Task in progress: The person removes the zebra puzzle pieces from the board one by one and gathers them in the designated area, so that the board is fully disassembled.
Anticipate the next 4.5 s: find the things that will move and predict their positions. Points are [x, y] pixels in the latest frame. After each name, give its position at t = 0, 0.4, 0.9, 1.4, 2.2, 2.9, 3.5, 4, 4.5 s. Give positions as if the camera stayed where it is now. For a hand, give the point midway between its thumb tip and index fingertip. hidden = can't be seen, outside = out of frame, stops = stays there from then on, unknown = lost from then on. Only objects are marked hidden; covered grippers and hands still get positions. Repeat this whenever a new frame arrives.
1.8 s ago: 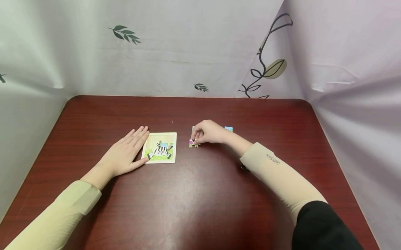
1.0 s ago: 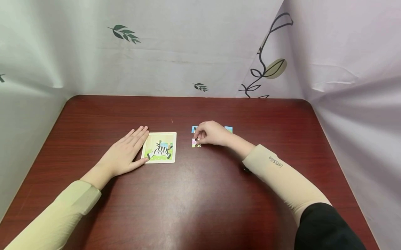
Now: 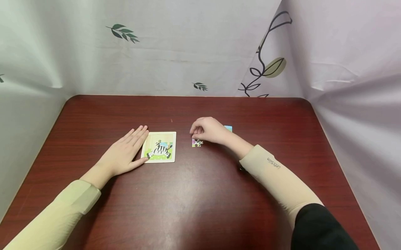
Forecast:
right hand: [189, 137] [175, 139] [161, 144] [156, 146] [156, 147] [156, 147] [155, 146] [154, 140] [154, 140]

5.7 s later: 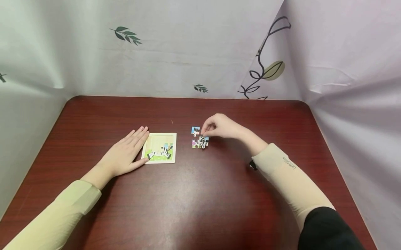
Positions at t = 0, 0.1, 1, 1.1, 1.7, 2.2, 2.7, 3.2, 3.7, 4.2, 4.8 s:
striped zebra body puzzle piece: [203, 142] [207, 143] [212, 144] [212, 144] [215, 142] stops
right hand: [200, 136] [204, 136] [210, 138] [210, 138] [207, 138] [192, 139] [176, 141] [167, 144] [164, 147] stops

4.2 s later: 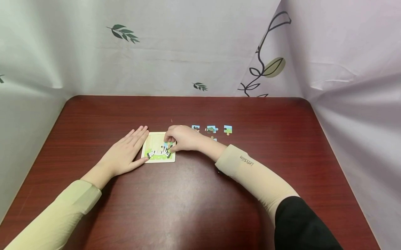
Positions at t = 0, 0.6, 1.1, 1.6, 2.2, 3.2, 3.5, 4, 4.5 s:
blue and green zebra tail puzzle piece: [168, 147] [168, 146] [167, 145] [167, 145] [166, 146] [166, 147] [166, 147] [169, 143] [184, 142]
right hand: [164, 148] [164, 148] [164, 148] [162, 147] [163, 147] [161, 148] [161, 148] [164, 146] [181, 144]

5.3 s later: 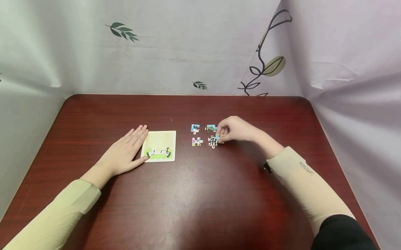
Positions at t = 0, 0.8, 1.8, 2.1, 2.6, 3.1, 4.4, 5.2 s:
blue and green zebra tail puzzle piece: [219, 139] [230, 143] stops
right hand: [216, 141] [229, 145] [228, 142] [227, 142] [221, 135] [198, 136] [149, 150] [147, 153]

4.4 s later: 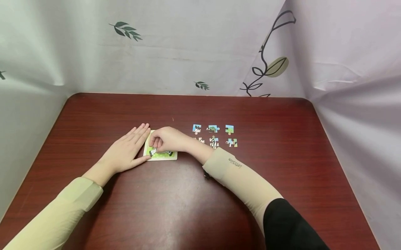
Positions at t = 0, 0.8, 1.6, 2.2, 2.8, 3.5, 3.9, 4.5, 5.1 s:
green front hoof corner puzzle piece: [152, 153] [153, 153] [152, 152] [153, 151] [152, 151] [152, 152] [153, 150] [174, 148] [193, 154]
right hand: [150, 149] [149, 152] [147, 152] [147, 152] [147, 152] [145, 149] [146, 145] [169, 143] [188, 150]

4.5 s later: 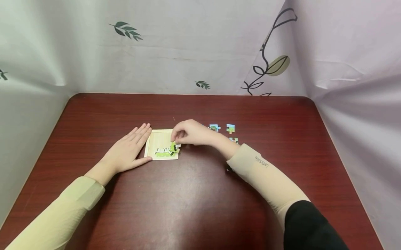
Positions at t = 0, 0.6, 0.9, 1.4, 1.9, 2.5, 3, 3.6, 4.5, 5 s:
green front hoof corner puzzle piece: [175, 148] [194, 153] [199, 156] [201, 158] stops
right hand: [170, 143] [189, 149] [195, 151] [196, 153] [195, 154] [193, 152] [178, 150] [163, 150] [159, 153] [158, 153]

